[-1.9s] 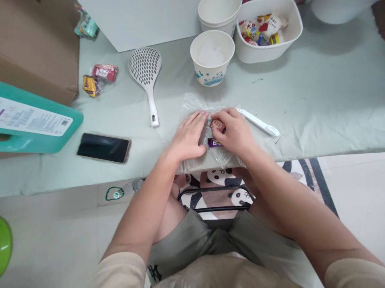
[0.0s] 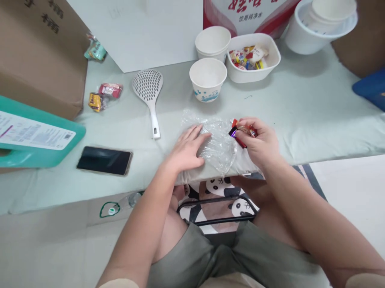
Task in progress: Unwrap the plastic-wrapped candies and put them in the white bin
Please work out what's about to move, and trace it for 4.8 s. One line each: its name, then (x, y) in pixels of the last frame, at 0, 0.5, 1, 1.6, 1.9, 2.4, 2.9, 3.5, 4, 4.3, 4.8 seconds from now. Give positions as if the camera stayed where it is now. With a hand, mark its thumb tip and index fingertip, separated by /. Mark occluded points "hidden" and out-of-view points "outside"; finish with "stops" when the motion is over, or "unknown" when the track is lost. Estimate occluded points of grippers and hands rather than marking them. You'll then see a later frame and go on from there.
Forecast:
red and brown candies: (244, 131) (250, 93) (255, 58) stops
purple candy: (234, 133) (239, 94) (243, 62) stops
clear plastic wrap: (215, 146) (217, 147) (217, 146) (217, 160) (212, 144) (232, 139) (227, 154) (220, 142) (214, 141) stops
left hand: (199, 158)/(209, 135) (199, 158)/(209, 137) (200, 158)/(210, 139) (202, 161)/(211, 165) (192, 131)/(186, 118) (209, 129)/(204, 126) (221, 144)/(215, 138) (201, 128)/(203, 133) (186, 123)/(193, 129) (189, 131)/(193, 127) (180, 131)/(186, 136)

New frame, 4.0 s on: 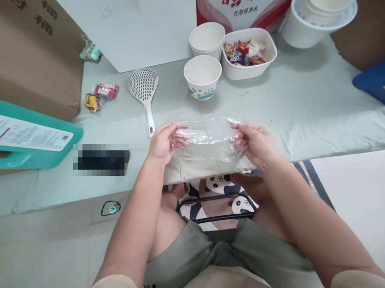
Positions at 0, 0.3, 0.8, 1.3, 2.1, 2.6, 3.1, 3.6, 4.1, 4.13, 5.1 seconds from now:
clear plastic wrap: (209, 139) (209, 140) (209, 138) (206, 132) (207, 134) (208, 134) (204, 137) (203, 155) (230, 142) (230, 143) (221, 154)
left hand: (180, 122)/(187, 128) (183, 130)/(188, 125) (174, 130)/(180, 135) (183, 132)/(180, 121) (184, 131)/(184, 128) (177, 124)/(177, 131) (183, 131)/(175, 117) (191, 131)/(185, 113) (212, 154)/(209, 160) (213, 156)/(210, 162) (218, 154)/(228, 151)
right hand: (231, 124)/(233, 128) (232, 128)/(229, 126) (242, 126)/(242, 134) (231, 137)/(233, 121) (231, 129)/(235, 128) (241, 122)/(240, 130) (230, 148)/(226, 140) (217, 187)/(212, 191) (246, 131)/(230, 117) (244, 130)/(230, 118) (225, 167)/(226, 173)

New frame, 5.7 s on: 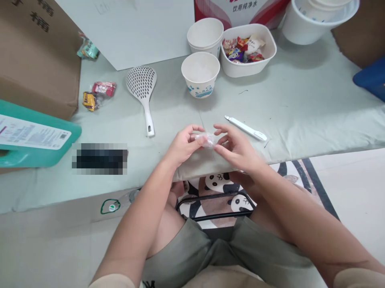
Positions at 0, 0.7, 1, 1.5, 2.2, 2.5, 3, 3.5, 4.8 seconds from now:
clear plastic wrap: (205, 139) (192, 110) (190, 64) (200, 75) hidden hidden hidden hidden hidden
white slotted scoop: (144, 94) (144, 94) (144, 94) (144, 94) (138, 96) (132, 97) (83, 90) (59, 65) (75, 63)
left hand: (212, 137)/(207, 135) (196, 114)/(186, 110) (191, 72)/(182, 64) (176, 108)/(174, 116) (153, 137)/(150, 128) (141, 124)/(137, 126) (102, 126)/(99, 127) (69, 122)/(73, 118) (62, 124)/(68, 114)
right hand: (213, 145)/(210, 132) (212, 125)/(209, 127) (208, 125)/(204, 128) (192, 129)/(202, 140) (174, 139)/(178, 148) (158, 137)/(165, 143) (88, 122)/(100, 133) (78, 112)/(85, 119) (96, 91)/(82, 90)

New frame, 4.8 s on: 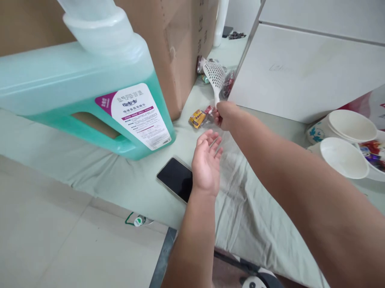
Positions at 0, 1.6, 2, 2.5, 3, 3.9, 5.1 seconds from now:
white slotted scoop: (215, 82) (214, 88) (218, 103) (224, 94) (218, 108) (273, 158) (273, 158)
white utility knife: (369, 243) (369, 243) (369, 243) (369, 243) (369, 243) (369, 243) outside
red candy bundle: (211, 113) (211, 113) (211, 113) (211, 113) (211, 113) (217, 143) (335, 218)
left hand: (204, 139)/(211, 132) (200, 143)/(206, 142) (199, 142)/(207, 142) (202, 144)/(210, 146) (199, 142)/(206, 146) (229, 160)/(229, 145) (380, 248)/(358, 213)
right hand: (217, 111)/(214, 108) (216, 102)/(209, 101) (225, 133)/(224, 122) (234, 131)/(231, 118) (230, 134)/(224, 132) (314, 228)/(294, 216) outside

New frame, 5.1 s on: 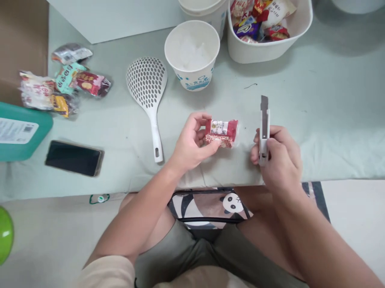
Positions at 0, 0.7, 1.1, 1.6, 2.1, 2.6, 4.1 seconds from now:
white utility knife: (264, 132) (233, 163) (194, 175) (189, 167) (198, 174) (192, 175) (256, 140)
red candy bundle: (221, 133) (205, 146) (190, 143) (191, 131) (198, 133) (185, 121) (207, 140)
clear plastic wrap: (222, 133) (205, 143) (191, 140) (193, 128) (199, 131) (186, 119) (208, 139)
left hand: (221, 145)/(209, 121) (205, 140)/(212, 143) (182, 124)/(202, 132) (183, 114)/(203, 123) (188, 115)/(208, 120) (169, 108)/(187, 105) (205, 121)/(215, 121)
right hand: (262, 142)/(255, 139) (228, 163)/(230, 157) (193, 159)/(194, 164) (180, 158)/(190, 160) (187, 167)/(198, 168) (182, 172)/(191, 175) (212, 147)/(218, 133)

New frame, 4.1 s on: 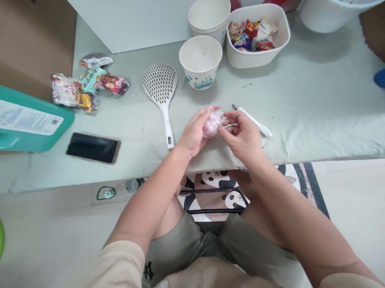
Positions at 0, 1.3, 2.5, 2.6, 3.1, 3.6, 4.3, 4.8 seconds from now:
red candy bundle: (214, 123) (212, 129) (206, 120) (205, 120) (205, 118) (204, 122) (203, 127) (203, 131)
clear plastic wrap: (214, 123) (210, 147) (217, 110) (217, 110) (216, 114) (215, 121) stops
left hand: (211, 108)/(219, 109) (218, 137)/(219, 106) (201, 114)/(205, 104) (200, 113)/(204, 104) (208, 114)/(203, 100) unknown
right hand: (218, 129)/(222, 118) (222, 130)/(223, 132) (238, 114)/(243, 121) (239, 114)/(243, 120) (216, 140)/(216, 126) (233, 143)/(227, 143) (229, 147)/(229, 149) (236, 141)/(239, 145)

